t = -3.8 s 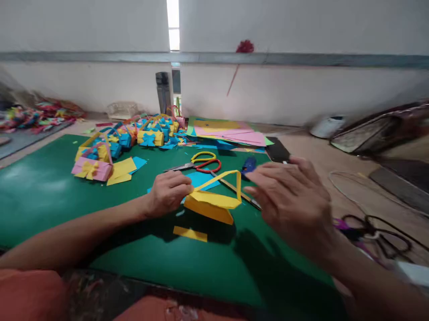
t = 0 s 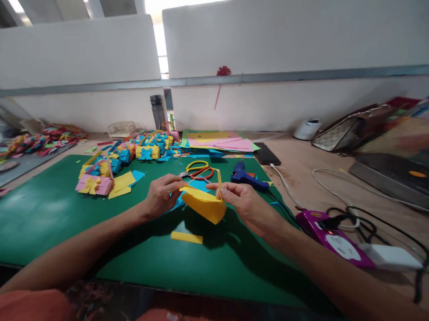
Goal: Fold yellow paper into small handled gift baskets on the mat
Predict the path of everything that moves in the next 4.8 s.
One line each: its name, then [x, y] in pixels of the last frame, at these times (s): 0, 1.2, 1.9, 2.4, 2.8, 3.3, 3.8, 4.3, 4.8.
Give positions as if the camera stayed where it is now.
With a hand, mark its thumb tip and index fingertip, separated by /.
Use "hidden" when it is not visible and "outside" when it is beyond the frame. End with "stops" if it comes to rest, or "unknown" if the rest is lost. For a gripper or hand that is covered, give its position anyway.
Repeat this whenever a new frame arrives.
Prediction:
yellow paper basket with handle: [204, 204] [217, 210] [209, 206] [219, 214] [213, 206] [211, 203] [218, 200] [212, 202] [205, 192]
left hand: [180, 185]/[187, 182] [217, 186]/[216, 190] [205, 175]/[212, 176] [217, 195]/[219, 196] [210, 178]/[212, 185] [206, 174]/[211, 179] [183, 164]/[191, 153] [193, 191]/[198, 188] [189, 188]/[188, 194]
right hand: [215, 186]/[218, 199] [216, 193]/[217, 205] [216, 194]/[219, 211] [215, 194]/[219, 207] [218, 194]/[220, 211] [220, 193]/[219, 208] [229, 175]/[230, 188] [229, 178]/[230, 188] [233, 174]/[224, 166]

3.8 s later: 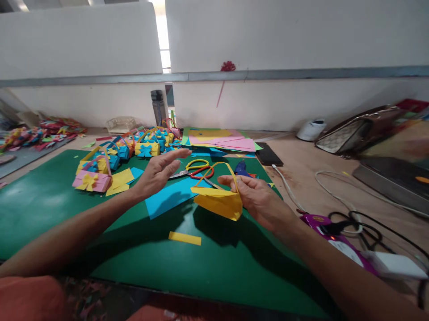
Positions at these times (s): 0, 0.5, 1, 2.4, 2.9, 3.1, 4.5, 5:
yellow paper basket with handle: [218, 202] [212, 203] [205, 193] [205, 200] [214, 211] [215, 216] [216, 223] [213, 222]
left hand: [183, 163]/[192, 152] [193, 191]/[198, 188] [189, 188]/[187, 194] [194, 195]/[196, 188] [200, 198]/[200, 202] [205, 198]/[203, 203] [209, 207]/[212, 204] [207, 203]/[210, 207]
right hand: [230, 176]/[231, 189] [231, 180]/[231, 190] [234, 175]/[225, 166] [218, 194]/[217, 179] [219, 194]/[219, 197] [216, 192]/[216, 195] [223, 198]/[219, 203] [220, 200]/[214, 201]

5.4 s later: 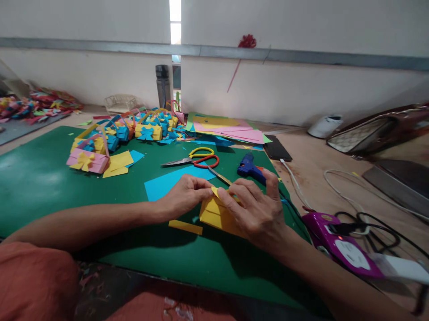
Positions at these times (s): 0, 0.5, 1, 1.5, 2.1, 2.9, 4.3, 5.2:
yellow paper basket with handle: [219, 214] [215, 213] [222, 184] [223, 185] [227, 192] [223, 195] [221, 177] [226, 187]
left hand: [217, 194]/[216, 197] [221, 189]/[212, 199] [207, 164]/[202, 173] [207, 164]/[201, 174] [211, 171]/[206, 182] [208, 169]/[201, 181] [202, 157]/[196, 167] [206, 169]/[204, 176]
right hand: [228, 195]/[220, 191] [227, 197]/[220, 192] [240, 183]/[244, 163] [245, 179]/[237, 168] [251, 188]/[232, 184] [249, 188]/[228, 184] [262, 170]/[250, 155] [241, 180]/[236, 184]

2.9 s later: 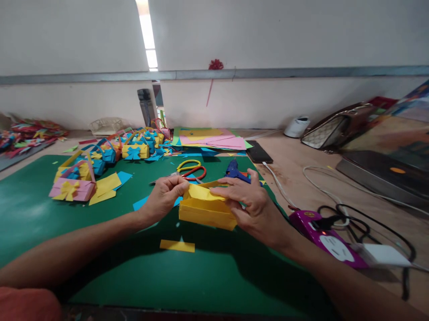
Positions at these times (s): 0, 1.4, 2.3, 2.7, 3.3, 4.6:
yellow paper basket with handle: [206, 207] [203, 189] [208, 199] [210, 202] [207, 203] [204, 201]
left hand: [190, 182]/[186, 194] [182, 172]/[178, 183] [187, 183]/[186, 190] [194, 188]/[189, 194] [192, 187]/[187, 195] [188, 190]/[189, 197]
right hand: [229, 196]/[209, 195] [235, 178]/[225, 165] [221, 190]/[217, 194] [221, 190]/[215, 196] [223, 190]/[221, 202] [226, 200]/[215, 202]

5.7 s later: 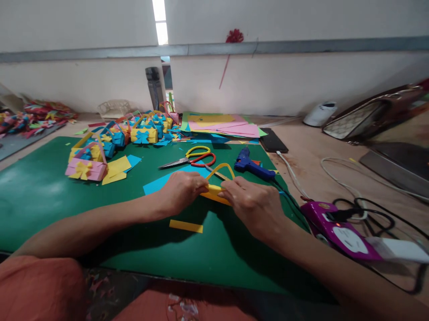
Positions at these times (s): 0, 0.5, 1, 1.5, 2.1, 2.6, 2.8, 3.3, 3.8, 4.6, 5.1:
left hand: [205, 186]/[203, 188] [204, 181]/[202, 189] [207, 187]/[205, 192] [204, 187]/[204, 195] [201, 178]/[200, 187] [202, 176]/[199, 185] [206, 184]/[202, 194] [200, 176]/[199, 185] [199, 173]/[197, 181] [205, 182]/[208, 187] [204, 176]/[204, 183]
right hand: [224, 186]/[228, 194] [228, 188]/[228, 197] [219, 187]/[222, 195] [222, 191]/[222, 203] [236, 184]/[229, 194] [233, 180]/[225, 187] [222, 187]/[216, 191] [236, 185]/[231, 193] [242, 181]/[231, 189] [234, 185]/[226, 193] [245, 179]/[234, 187]

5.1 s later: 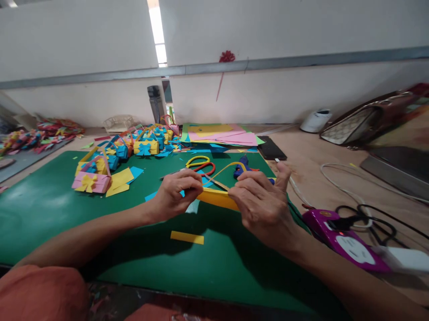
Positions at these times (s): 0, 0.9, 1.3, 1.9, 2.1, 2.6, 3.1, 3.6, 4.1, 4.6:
yellow paper basket with handle: [217, 198] [217, 198] [214, 205] [218, 199] [217, 198] [218, 198] [216, 213] [212, 204] [206, 206] [206, 205]
left hand: [202, 187]/[202, 194] [197, 187]/[205, 186] [209, 193]/[208, 198] [202, 189]/[204, 195] [199, 189]/[202, 194] [204, 189]/[204, 193] [213, 202]/[214, 210] [197, 192]/[198, 199] [189, 196]/[188, 203] [190, 196]/[188, 203]
right hand: [241, 189]/[231, 197] [241, 187]/[232, 195] [234, 192]/[228, 201] [240, 187]/[232, 195] [239, 187]/[233, 195] [237, 186]/[232, 193] [228, 202]/[221, 207] [234, 194]/[228, 203] [231, 193]/[225, 203] [239, 191]/[227, 199]

